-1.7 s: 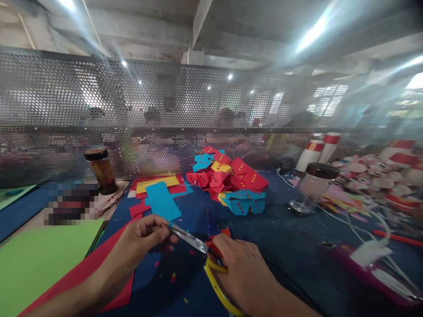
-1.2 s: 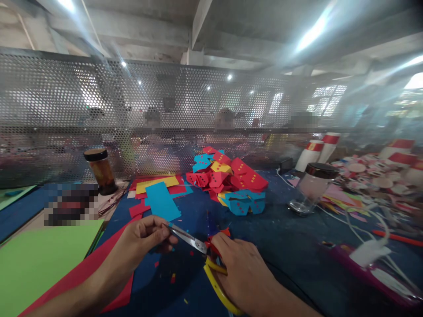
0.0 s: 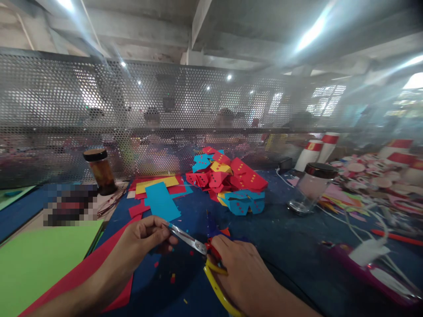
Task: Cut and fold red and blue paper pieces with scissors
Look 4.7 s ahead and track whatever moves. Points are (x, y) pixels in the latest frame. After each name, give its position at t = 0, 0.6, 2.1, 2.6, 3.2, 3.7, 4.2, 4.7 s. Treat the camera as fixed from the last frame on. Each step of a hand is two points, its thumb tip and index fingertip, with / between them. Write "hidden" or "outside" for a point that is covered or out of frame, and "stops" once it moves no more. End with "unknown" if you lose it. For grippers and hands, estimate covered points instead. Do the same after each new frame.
small blue paper piece: (170, 226) (169, 227) (170, 226) (170, 226) (170, 226) (170, 226) (171, 226) (184, 254)
left hand: (174, 227)/(170, 234) (174, 227)/(170, 234) (174, 228)/(170, 234) (173, 227)/(170, 233) (173, 227)/(169, 234) (174, 228)/(169, 233) (174, 228)/(169, 234) (188, 258)/(181, 255)
right hand: (214, 261)/(215, 260) (214, 262)/(214, 260) (213, 263)/(215, 262) (214, 262)/(215, 261) (215, 264)/(216, 262) (215, 261)/(216, 261) (213, 263)/(216, 262) (200, 267)/(211, 271)

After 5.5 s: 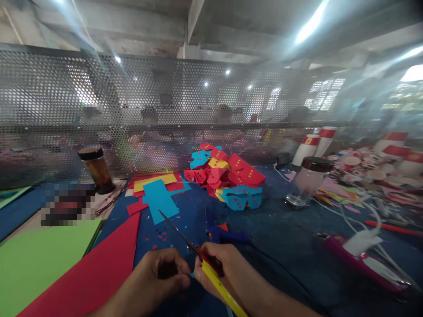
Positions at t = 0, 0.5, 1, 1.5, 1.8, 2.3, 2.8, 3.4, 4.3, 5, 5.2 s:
scissors with yellow and red handles: (200, 255) (204, 245) (201, 245) (199, 247) stops
small blue paper piece: (192, 276) (174, 231) (165, 218) (166, 224) stops
left hand: (192, 277)/(188, 279) (176, 233)/(172, 236) (166, 222)/(164, 229) (170, 224)/(168, 228) (169, 225)/(167, 229) (171, 225)/(168, 231) (172, 226)/(165, 234) stops
right hand: (197, 276)/(201, 276) (209, 263)/(209, 257) (206, 263)/(209, 258) (206, 263)/(210, 261) stops

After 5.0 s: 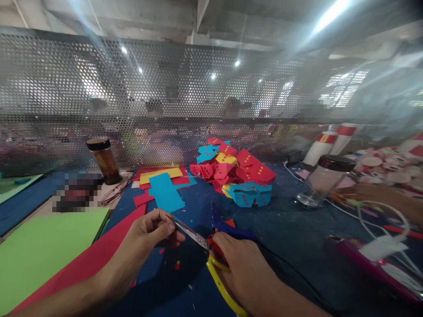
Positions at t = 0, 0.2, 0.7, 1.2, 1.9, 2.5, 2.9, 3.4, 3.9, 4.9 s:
small blue paper piece: (174, 221) (175, 221) (178, 222) (174, 215) (195, 255) (198, 264) (187, 237) (173, 214) (175, 218) (177, 219)
left hand: (179, 220)/(173, 228) (180, 220)/(172, 229) (182, 223)/(177, 223) (178, 218)/(173, 220) (197, 253)/(190, 255) (202, 266)/(196, 267) (190, 239)/(185, 242) (175, 219)/(172, 222) (179, 222)/(174, 226) (179, 223)/(173, 231)
right hand: (215, 258)/(216, 259) (215, 258)/(217, 258) (214, 252)/(217, 254) (216, 254)/(215, 249) (202, 260)/(207, 259) (204, 269)/(204, 262) (214, 261)/(215, 255) (213, 259)/(215, 255) stops

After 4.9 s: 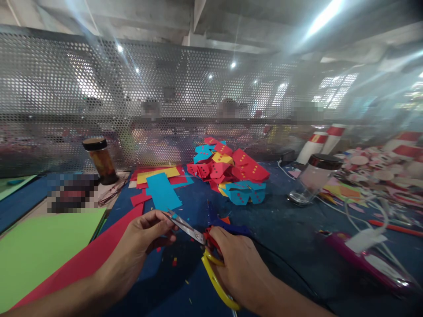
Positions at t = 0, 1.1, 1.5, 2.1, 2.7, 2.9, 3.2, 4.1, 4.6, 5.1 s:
left hand: (175, 220)/(170, 228) (177, 220)/(170, 229) (177, 221)/(170, 230) (178, 220)/(176, 222) (173, 218)/(172, 220) (173, 218)/(171, 220) (173, 217)/(171, 220) (175, 217)/(170, 226) (178, 220)/(174, 223) (177, 218)/(171, 220)
right hand: (209, 253)/(212, 253) (208, 254)/(212, 253) (209, 254)/(213, 253) (213, 248)/(213, 245) (210, 255)/(210, 247) (209, 253)/(211, 251) (210, 255)/(211, 252) (210, 250)/(214, 250) (211, 246)/(214, 245) (211, 247)/(211, 241)

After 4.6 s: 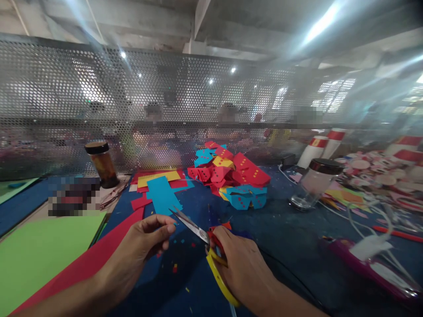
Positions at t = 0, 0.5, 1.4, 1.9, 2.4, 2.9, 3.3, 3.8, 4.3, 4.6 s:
scissors with yellow and red handles: (208, 239) (206, 240) (204, 245) (204, 246) (204, 245) (210, 243) (206, 259) (210, 247) (208, 240) (205, 243)
small blue paper piece: (176, 224) (173, 220) (174, 223) (176, 224) (176, 226) (183, 239) (195, 269) (186, 240) (172, 214) (171, 217)
left hand: (178, 225)/(174, 228) (177, 223)/(171, 225) (176, 227)/(172, 223) (176, 227)/(172, 223) (178, 228)/(174, 224) (186, 241)/(177, 235) (201, 272)/(193, 263) (190, 241)/(184, 248) (173, 217)/(170, 224) (173, 219)/(171, 223)
right hand: (212, 252)/(214, 251) (211, 254)/(212, 247) (209, 259)/(212, 257) (209, 259)/(212, 258) (210, 260)/(212, 258) (204, 257)/(210, 258) (199, 273)/(199, 268) (208, 259)/(210, 255) (212, 256)/(214, 252) (209, 259)/(212, 255)

